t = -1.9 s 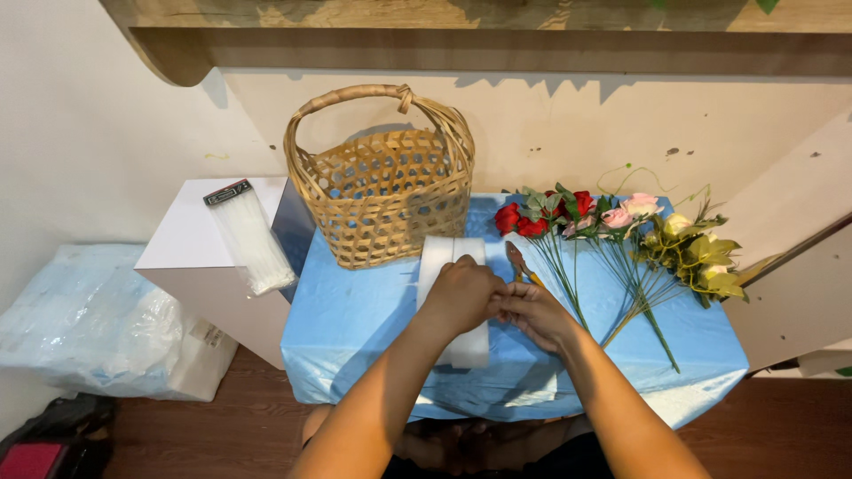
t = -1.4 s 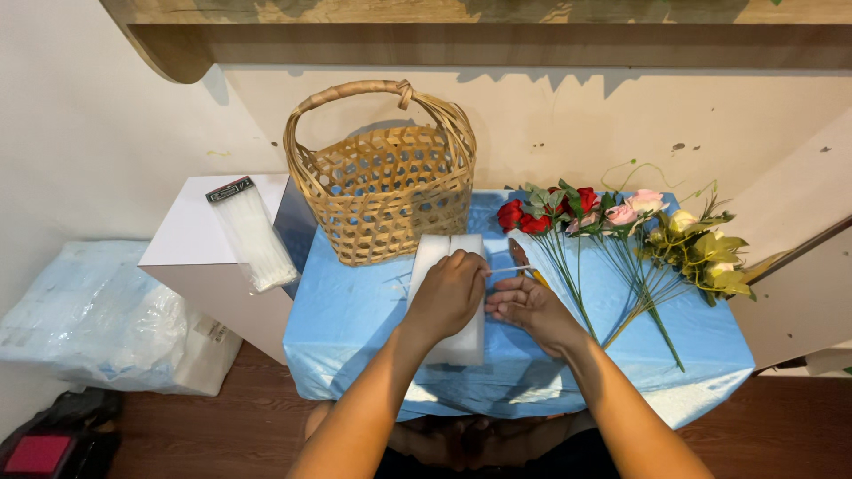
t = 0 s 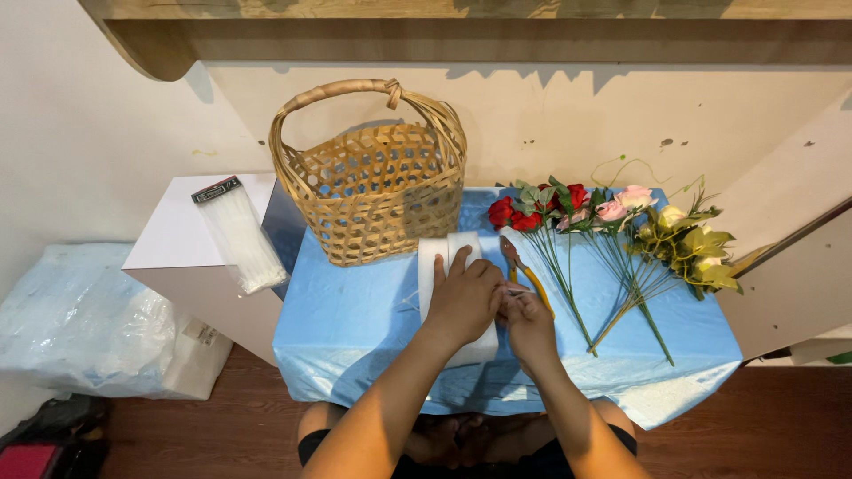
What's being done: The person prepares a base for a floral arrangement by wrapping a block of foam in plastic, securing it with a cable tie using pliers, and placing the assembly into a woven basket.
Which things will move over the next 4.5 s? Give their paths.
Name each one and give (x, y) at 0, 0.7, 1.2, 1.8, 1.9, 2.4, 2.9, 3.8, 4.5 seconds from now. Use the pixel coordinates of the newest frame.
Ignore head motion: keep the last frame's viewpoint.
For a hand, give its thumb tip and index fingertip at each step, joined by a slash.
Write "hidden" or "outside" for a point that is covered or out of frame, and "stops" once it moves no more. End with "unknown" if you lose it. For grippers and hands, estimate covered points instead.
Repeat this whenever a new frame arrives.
left hand: (501, 289)/(496, 288) (503, 276)/(504, 274) (503, 280)/(507, 276) (506, 284)/(514, 279) (507, 283)/(513, 279) (508, 282)/(512, 280) (506, 281)/(510, 281) (506, 289)/(511, 286) (504, 294)/(500, 290)
right hand: (507, 297)/(499, 288) (510, 287)/(518, 293) (509, 286)/(516, 291) (510, 287)/(515, 291) (510, 287)/(516, 291) (510, 289)/(517, 291) (510, 290)/(515, 291) (518, 284)/(521, 286) (517, 281)/(518, 280)

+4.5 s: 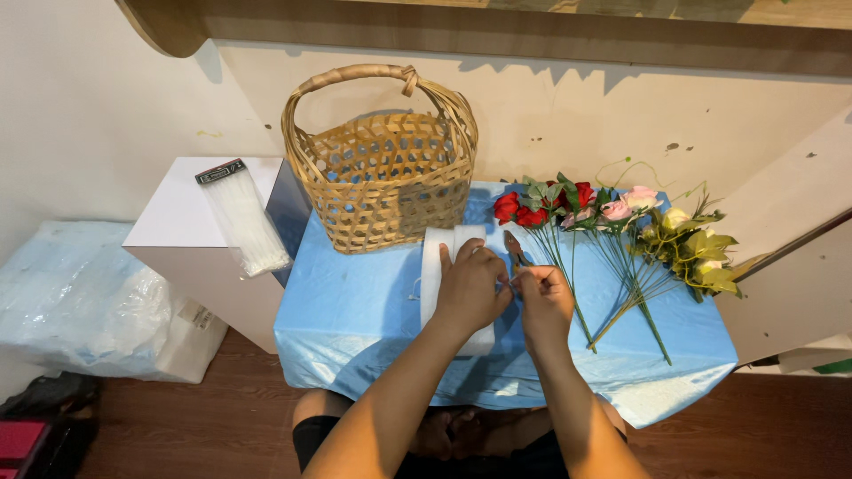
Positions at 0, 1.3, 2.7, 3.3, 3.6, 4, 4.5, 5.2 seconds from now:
white foam block: (457, 290) (459, 281) (460, 278) (448, 274) (454, 295) stops
white cable tie: (511, 282) (459, 281) (460, 283) (448, 277) (454, 298) (460, 298) (464, 300) (489, 276)
left hand: (505, 287)/(502, 283) (423, 275)/(421, 279) (391, 273)/(412, 262) (388, 257)/(398, 252) (404, 274)/(401, 267) (469, 361)/(445, 259) (462, 355)/(463, 283) (473, 282)/(472, 265)
right hand: (519, 275)/(520, 273) (510, 274)/(507, 261) (519, 275)/(516, 265) (501, 287)/(509, 285) (502, 284)/(503, 277) (500, 283)/(484, 253) (503, 282)/(481, 260) (498, 269)/(500, 267)

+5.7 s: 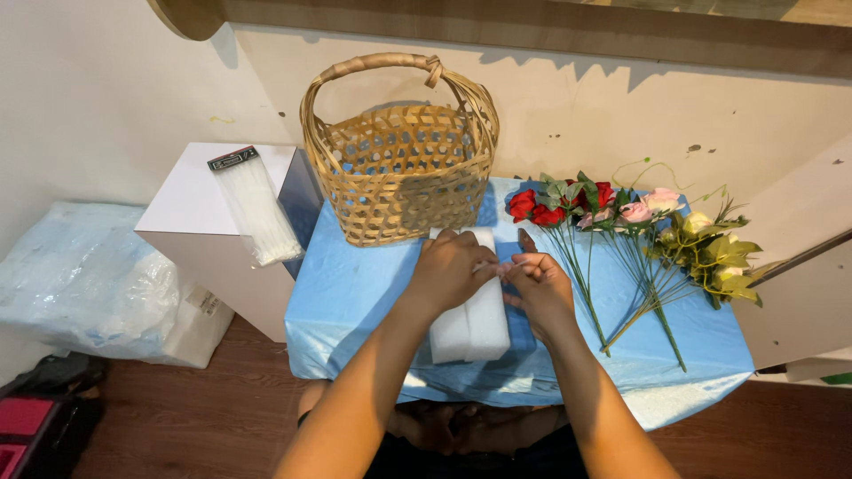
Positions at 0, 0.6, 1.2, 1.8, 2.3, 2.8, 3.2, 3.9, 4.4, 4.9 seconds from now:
white foam block: (467, 295) (468, 294) (468, 294) (470, 295) (470, 295) (477, 287) (470, 284) (481, 274) (502, 277) (503, 276)
white cable tie: (502, 267) (505, 269) (503, 272) (501, 275) (512, 279) (518, 275) (495, 270) (469, 255) (467, 265) (463, 266)
yellow-handled pliers: (530, 247) (530, 247) (540, 262) (574, 271) stops
left hand: (497, 272)/(496, 261) (501, 277)/(497, 275) (500, 278)/(497, 278) (496, 264)/(500, 259) (510, 300)/(501, 270) (524, 309)/(507, 260) (415, 284)/(419, 253) (441, 268)/(444, 256) (469, 267)/(463, 262) (467, 263)/(464, 266)
right hand: (507, 265)/(513, 262) (511, 261)/(522, 262) (533, 292)/(551, 273) (505, 289)/(502, 275) (507, 282)/(503, 280) (521, 277)/(513, 270) (509, 281)/(509, 265) (516, 267)/(546, 240) (485, 275)/(479, 245) (469, 270)/(464, 257)

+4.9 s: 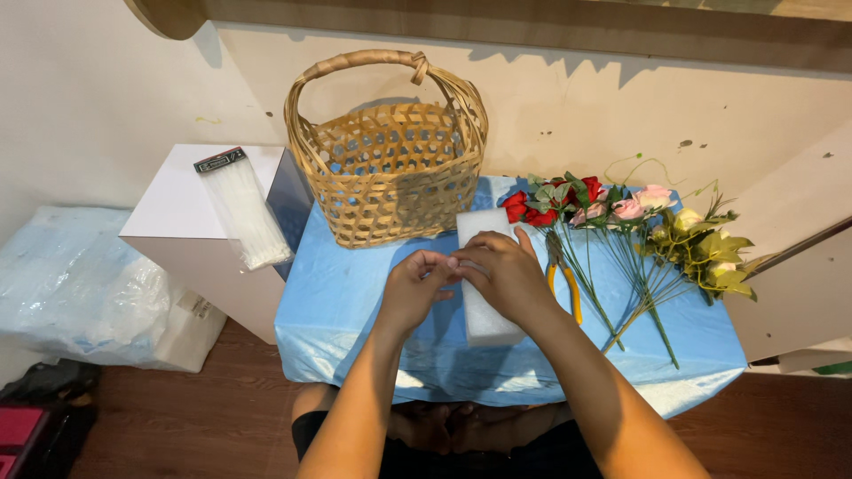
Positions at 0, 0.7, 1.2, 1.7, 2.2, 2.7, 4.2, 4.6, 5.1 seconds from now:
white foam block: (491, 277) (493, 281) (480, 277) (468, 272) (485, 280) (489, 270) (450, 275) (443, 274) (454, 280)
white cable tie: (451, 267) (450, 266) (482, 262) (474, 261) (494, 279) (497, 269) (485, 277) (486, 277) (491, 284)
left hand: (455, 264)/(452, 267) (425, 262)/(429, 266) (476, 271)/(448, 245) (454, 273)/(431, 254) (468, 287)/(442, 248) (478, 283)/(448, 243) (484, 305)/(459, 258) (478, 285)/(475, 282) (462, 278)/(454, 263)
right hand: (457, 271)/(452, 258) (475, 263)/(470, 253) (510, 285)/(506, 262) (522, 280)/(542, 253) (500, 278)/(517, 246) (504, 270)/(518, 240) (486, 280)/(484, 274) (487, 280)/(485, 274) (489, 285)/(494, 274)

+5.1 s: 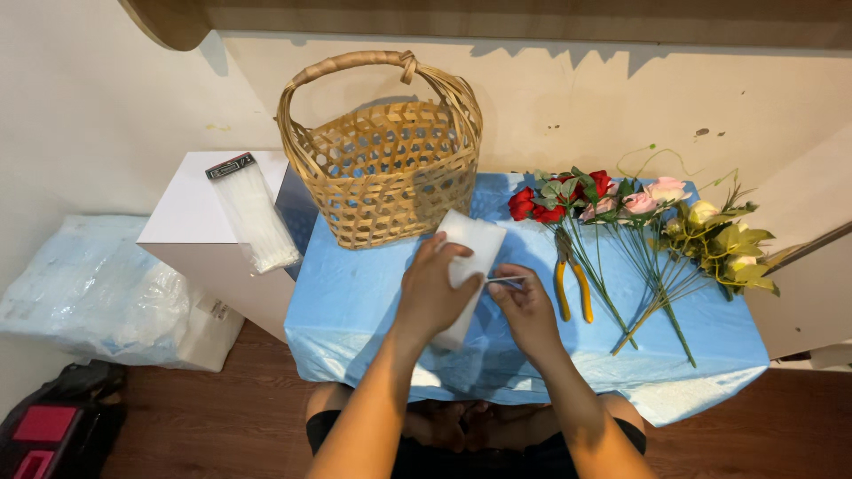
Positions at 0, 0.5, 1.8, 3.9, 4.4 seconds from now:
white foam block: (461, 277) (465, 274) (480, 275) (477, 264) (469, 255)
white cable tie: (499, 279) (494, 276) (446, 267) (511, 237) (510, 255)
left hand: (468, 275)/(461, 259) (457, 272)/(429, 245) (443, 260)/(448, 266) unknown
right hand: (498, 281)/(502, 269) (501, 282)/(532, 265) (455, 263)/(451, 259) (515, 240)/(513, 235) (514, 255)/(517, 252)

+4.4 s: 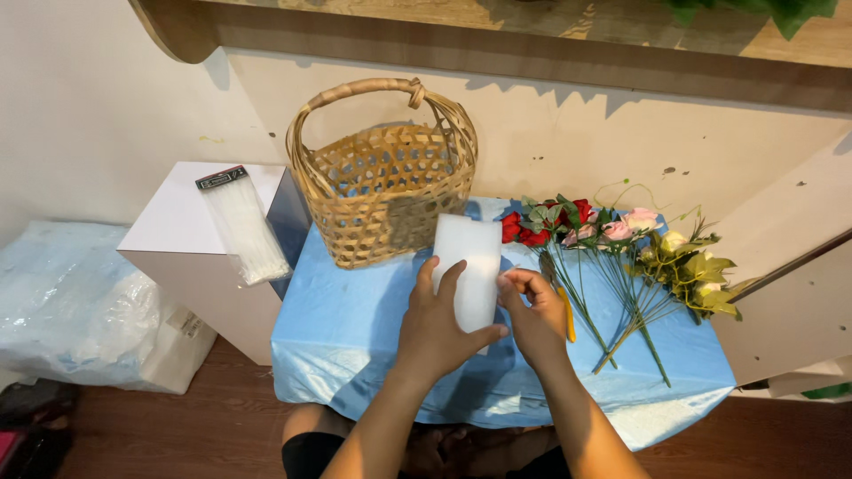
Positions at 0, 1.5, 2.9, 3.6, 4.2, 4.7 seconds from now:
white foam block: (465, 275) (471, 305) stops
white cable tie: (502, 277) (495, 289) (484, 284) (487, 282) (484, 287) (484, 289)
left hand: (502, 330)/(461, 268) (475, 288)/(468, 288) (476, 287)/(476, 283) stops
right hand: (506, 277)/(508, 275) (513, 297)/(506, 293) (502, 296)/(503, 297) (499, 295)/(500, 292) stops

